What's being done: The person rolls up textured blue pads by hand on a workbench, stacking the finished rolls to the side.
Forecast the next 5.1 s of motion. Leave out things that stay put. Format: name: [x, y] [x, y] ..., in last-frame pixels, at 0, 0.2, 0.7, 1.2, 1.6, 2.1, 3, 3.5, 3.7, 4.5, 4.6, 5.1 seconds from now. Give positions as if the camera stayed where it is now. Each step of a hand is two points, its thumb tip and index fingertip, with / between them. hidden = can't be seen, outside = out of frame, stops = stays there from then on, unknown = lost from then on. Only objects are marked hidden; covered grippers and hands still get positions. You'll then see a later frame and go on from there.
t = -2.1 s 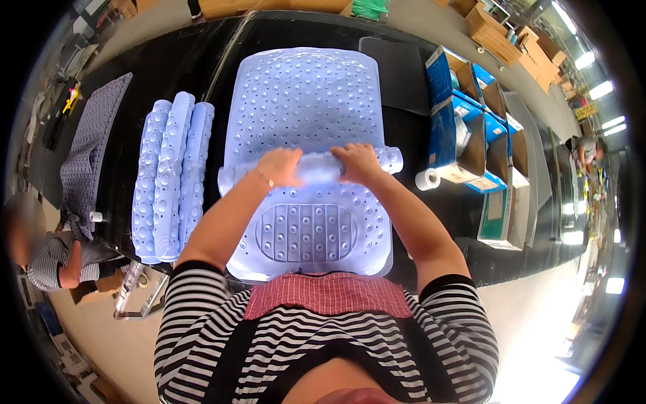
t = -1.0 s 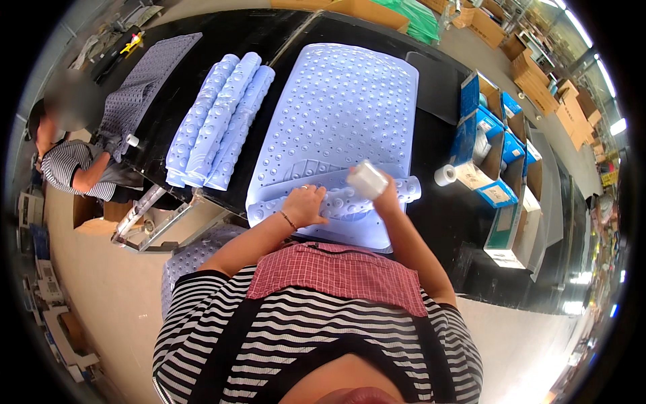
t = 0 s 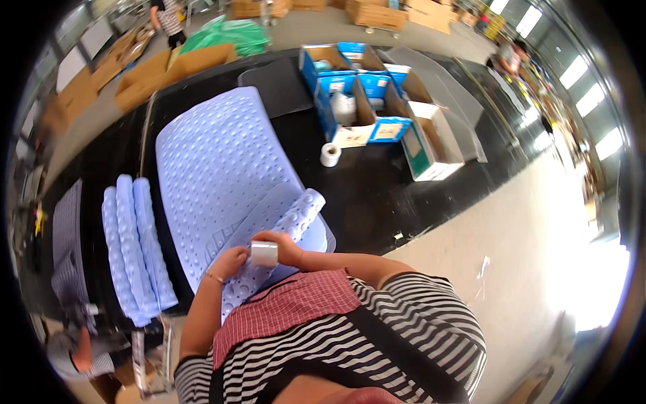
blue textured bath mat: [270, 252] [263, 252] [237, 228] [221, 211] [244, 238] [225, 212] [232, 221] [253, 251] [237, 243] [247, 240] [246, 233] [234, 223]
roll of clear wrapping film: [264, 254] [248, 247] [240, 237] [216, 214] [278, 261] [218, 201] [228, 212] [279, 258] [255, 223] [252, 227] [246, 221] [247, 230]
left hand: [246, 254]/[251, 254] [244, 253]/[246, 253] [240, 248]/[222, 228] [228, 229]/[206, 209] [245, 257]/[231, 242] [242, 235]/[214, 210] [248, 243]/[221, 217] [262, 262]/[245, 246] [266, 251]/[242, 231] [263, 256]/[237, 231] [260, 251]/[235, 224] [250, 228]/[240, 211]
right hand: [260, 255]/[255, 240] [247, 247]/[242, 236] [236, 237]/[226, 227] [216, 213]/[206, 202] [274, 271]/[266, 260] [220, 208]/[213, 196] [227, 212]/[219, 200] [277, 266]/[270, 258] [254, 226]/[247, 218] [252, 230]/[245, 218] [245, 223]/[238, 210] [248, 230]/[243, 221]

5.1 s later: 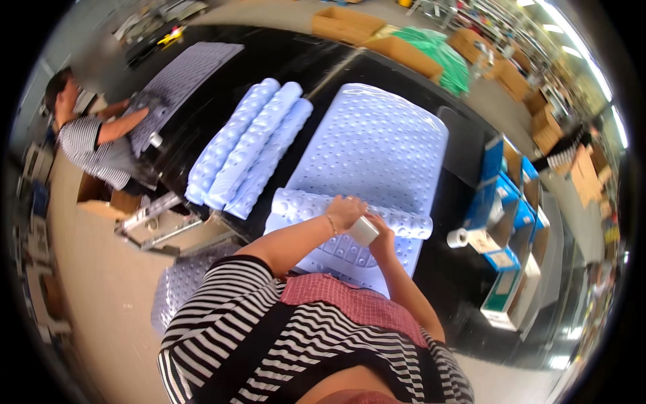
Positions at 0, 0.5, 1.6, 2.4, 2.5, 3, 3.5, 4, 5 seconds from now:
blue textured bath mat: [352, 214] [333, 175] [281, 164] stops
roll of clear wrapping film: [362, 231] [431, 271] [440, 295] stops
left hand: [357, 227]/[361, 208] [345, 191]/[339, 164] [315, 263]/[333, 244] [357, 225]/[353, 224] [358, 227]/[355, 224] [340, 252]/[340, 243] [344, 242]/[337, 234] [338, 232]/[328, 226] [348, 235]/[337, 228]
right hand: [359, 230]/[362, 220] [436, 275]/[434, 273] [393, 276]/[403, 271] [376, 259]/[381, 244] [366, 253]/[372, 236] [361, 261]/[366, 250] [360, 251]/[370, 252] [365, 251]/[379, 250] [372, 247]/[390, 232]

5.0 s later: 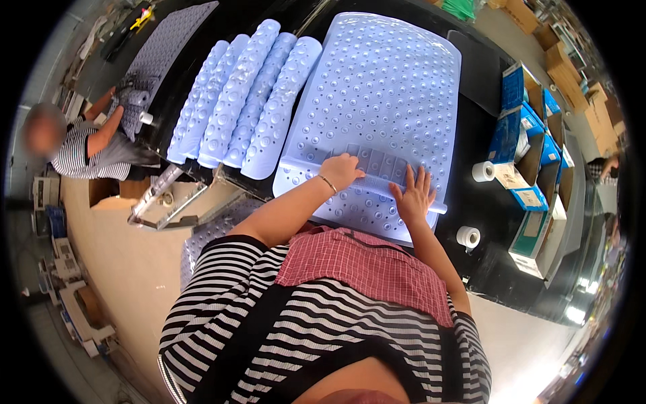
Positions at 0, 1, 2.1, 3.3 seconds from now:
blue textured bath mat: [376, 113] [391, 102] [388, 111] [394, 95]
left hand: [365, 175]/[352, 168] [344, 173]/[340, 167] [353, 173]/[348, 166] [365, 140]/[362, 133]
right hand: [392, 186]/[410, 167] [385, 180]/[408, 163] [391, 188]/[398, 183] [385, 150]/[392, 138]

